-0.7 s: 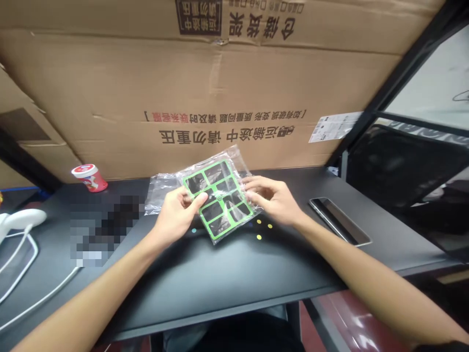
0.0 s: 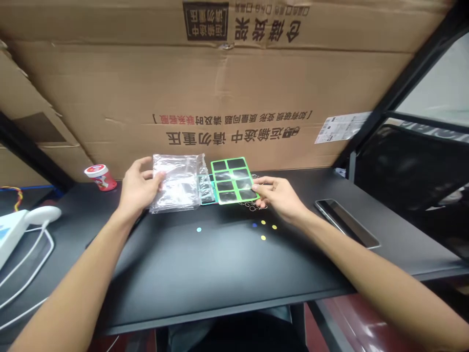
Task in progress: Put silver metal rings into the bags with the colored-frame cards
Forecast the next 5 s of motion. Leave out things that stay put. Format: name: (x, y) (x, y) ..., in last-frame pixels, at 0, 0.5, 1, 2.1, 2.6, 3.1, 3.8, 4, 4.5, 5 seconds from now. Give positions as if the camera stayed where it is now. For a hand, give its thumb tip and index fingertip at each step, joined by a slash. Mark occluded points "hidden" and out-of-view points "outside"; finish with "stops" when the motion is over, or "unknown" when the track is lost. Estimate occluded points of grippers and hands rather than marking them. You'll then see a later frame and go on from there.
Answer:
green-framed card with black panels: (234, 181) (214, 187) stops
left hand: (168, 173)/(155, 161) (173, 186)/(169, 185) (129, 195)/(131, 184) (223, 231)/(223, 233) (203, 211)/(198, 184) (195, 201)/(193, 194) (241, 230)/(229, 238) (235, 229)/(224, 234) (230, 234)/(220, 232) (229, 233)/(221, 232)
right hand: (248, 187)/(251, 186) (238, 211)/(229, 195) (238, 213)/(230, 206) (256, 194)/(259, 196) (237, 207)/(222, 199) (230, 201)/(229, 204) (229, 231)/(232, 231) (230, 229)/(232, 229) (232, 227)/(229, 232) (232, 228)/(227, 233)

